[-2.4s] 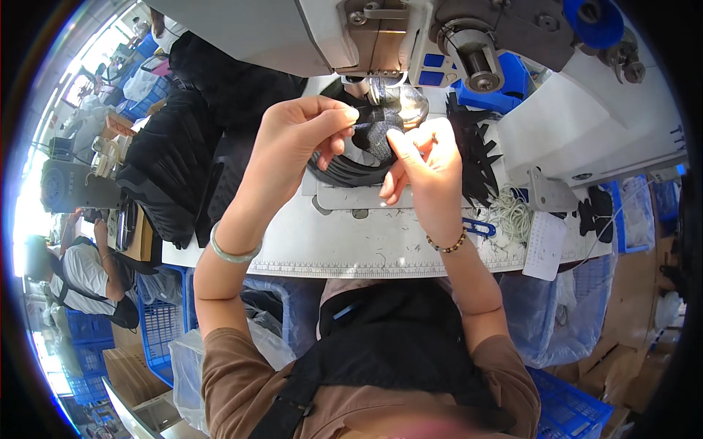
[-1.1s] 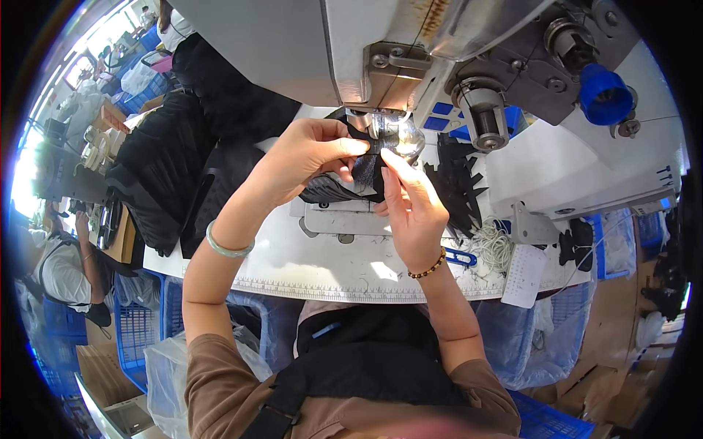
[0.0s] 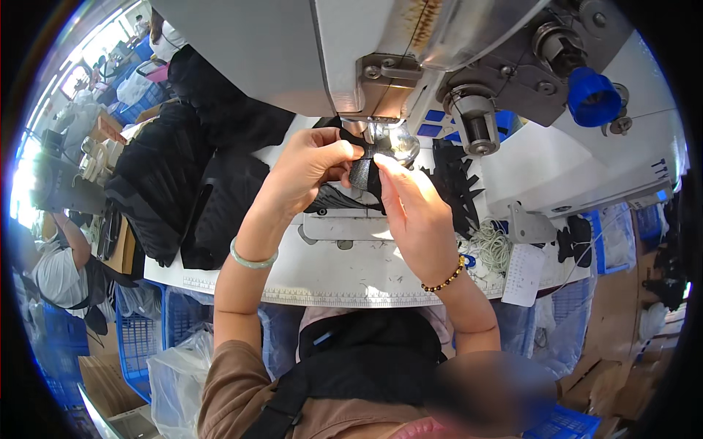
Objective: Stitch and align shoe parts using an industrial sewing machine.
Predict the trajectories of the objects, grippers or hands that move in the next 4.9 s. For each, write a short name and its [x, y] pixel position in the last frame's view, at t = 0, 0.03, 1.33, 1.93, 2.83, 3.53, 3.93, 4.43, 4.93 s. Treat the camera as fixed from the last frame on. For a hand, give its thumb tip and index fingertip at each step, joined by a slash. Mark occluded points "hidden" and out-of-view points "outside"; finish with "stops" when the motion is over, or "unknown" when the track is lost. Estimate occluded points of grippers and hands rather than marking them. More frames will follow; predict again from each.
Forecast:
left hand: [361, 145]/[358, 152] [360, 144]/[358, 151] [362, 142]/[366, 149] [362, 142]/[367, 144] [361, 143]/[366, 144] [360, 143]/[366, 141] [358, 146]/[365, 141] [358, 144]/[366, 143] [357, 129]/[365, 133]
right hand: [388, 186]/[384, 163] [387, 186]/[383, 163] [385, 184]/[382, 154] [386, 183]/[383, 160] [385, 186]/[382, 162] [385, 185]/[383, 160] [384, 185]/[381, 157] [386, 185]/[382, 159] [393, 173]/[414, 159]

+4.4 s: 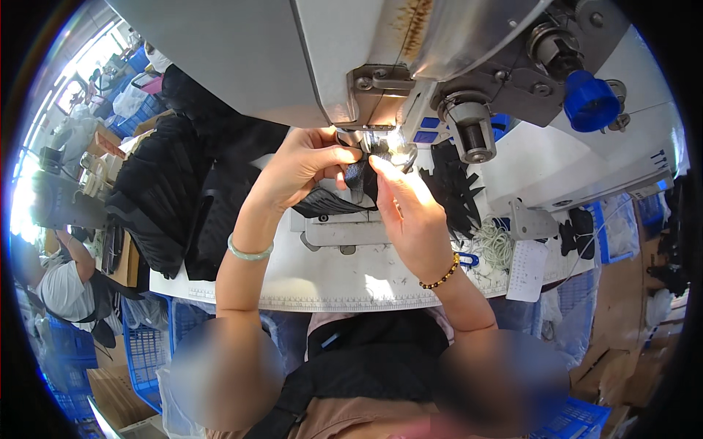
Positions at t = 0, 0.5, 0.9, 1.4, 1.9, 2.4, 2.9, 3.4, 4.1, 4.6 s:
black mesh shoe upper: [346, 190] [355, 191] [357, 197] [360, 195] [325, 209] [245, 220] [245, 238] [243, 248] [249, 240] [259, 236]
short black webbing strip: [365, 156] [356, 147] [360, 154] [356, 151] [335, 202] [254, 202] [266, 216] [263, 224] [276, 235] [286, 252]
left hand: [353, 151]/[361, 149] [351, 135]/[359, 139] [351, 145]/[357, 148] [348, 141]/[353, 147] [322, 199]/[322, 200] [179, 281]/[182, 277] [265, 245]/[274, 239] [278, 251]/[287, 244] [279, 245]/[290, 241] [277, 242]/[289, 236]
right hand: [383, 189]/[377, 164] [389, 177]/[409, 162] [388, 194]/[407, 184] [401, 176]/[421, 172] [386, 197]/[377, 173] [275, 216]/[284, 211] [272, 226]/[266, 204] [264, 229]/[256, 222] [289, 241]/[278, 232] [306, 276]/[289, 267]

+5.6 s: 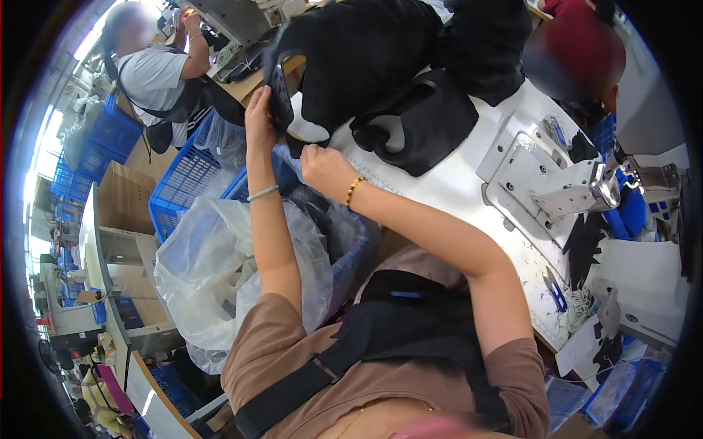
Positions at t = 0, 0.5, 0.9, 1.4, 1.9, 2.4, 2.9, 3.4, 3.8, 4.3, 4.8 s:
black mesh shoe upper: [286, 93] [305, 70] hidden hidden hidden hidden hidden hidden hidden hidden hidden
black mesh shoe upper: [417, 123] [417, 123] [417, 123] [390, 90] [551, 194] [571, 187] [573, 184] [562, 164] [555, 170] stops
short black webbing strip: hidden hidden hidden hidden hidden hidden hidden hidden [587, 264] [526, 245] [528, 250]
short black webbing strip: hidden hidden hidden hidden hidden hidden hidden hidden [592, 265] [535, 250] [534, 262]
left hand: [266, 88]/[275, 87] [295, 54]/[300, 55] [419, 136]/[406, 108] [380, 92]/[372, 84] [556, 172]/[555, 179] [585, 154]/[577, 162] [590, 147]/[581, 157] [549, 178]/[555, 174] [532, 239]/[542, 234] [528, 229]/[527, 230] [524, 237]/[542, 237]
right hand: [312, 166]/[312, 157] [313, 152]/[310, 130] [418, 234]/[410, 222] [466, 230]/[458, 219] [539, 222]/[526, 223] [583, 201]/[571, 200] [584, 197]/[571, 202] [584, 265]/[588, 266] [586, 265]/[590, 269] [523, 263]/[532, 260] [529, 261]/[531, 259]

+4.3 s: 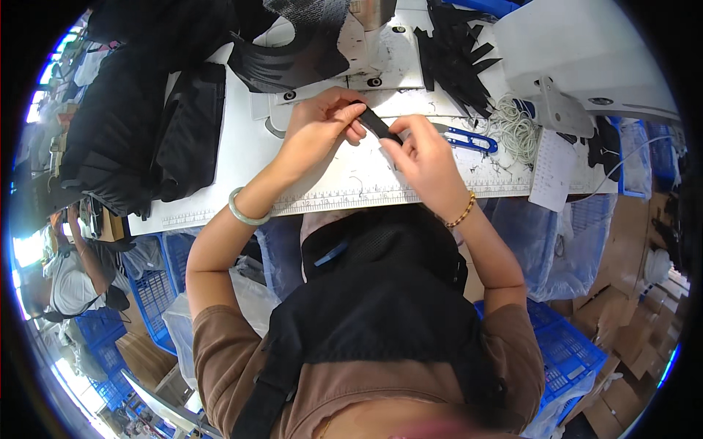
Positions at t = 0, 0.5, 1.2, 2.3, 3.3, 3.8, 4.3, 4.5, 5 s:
black mesh shoe upper: [294, 46] [294, 46] [294, 46] [294, 46] [294, 46] [294, 46] [306, 62] [311, 59] [310, 55]
short black webbing strip: [376, 124] [378, 129] [381, 114] [376, 103] [355, 90] [331, 69] outside [307, 5] [311, 4]
short black webbing strip: [379, 127] [386, 143] [377, 139] stops
left hand: [361, 108]/[366, 106] [358, 123]/[375, 105] [345, 121]/[354, 102] [367, 106]/[369, 95] [338, 95]/[337, 94] [315, 70]/[318, 73] outside/[279, 6] [285, 6]/[287, 14] [289, 6]/[288, 17]
right hand: [389, 145]/[398, 133] [395, 136]/[398, 130] [404, 134]/[394, 129] [386, 105]/[393, 88] [371, 116]/[369, 79] [351, 94]/[346, 55] [346, 21]/[381, 31] [348, 30]/[385, 29] [348, 42]/[341, 15]

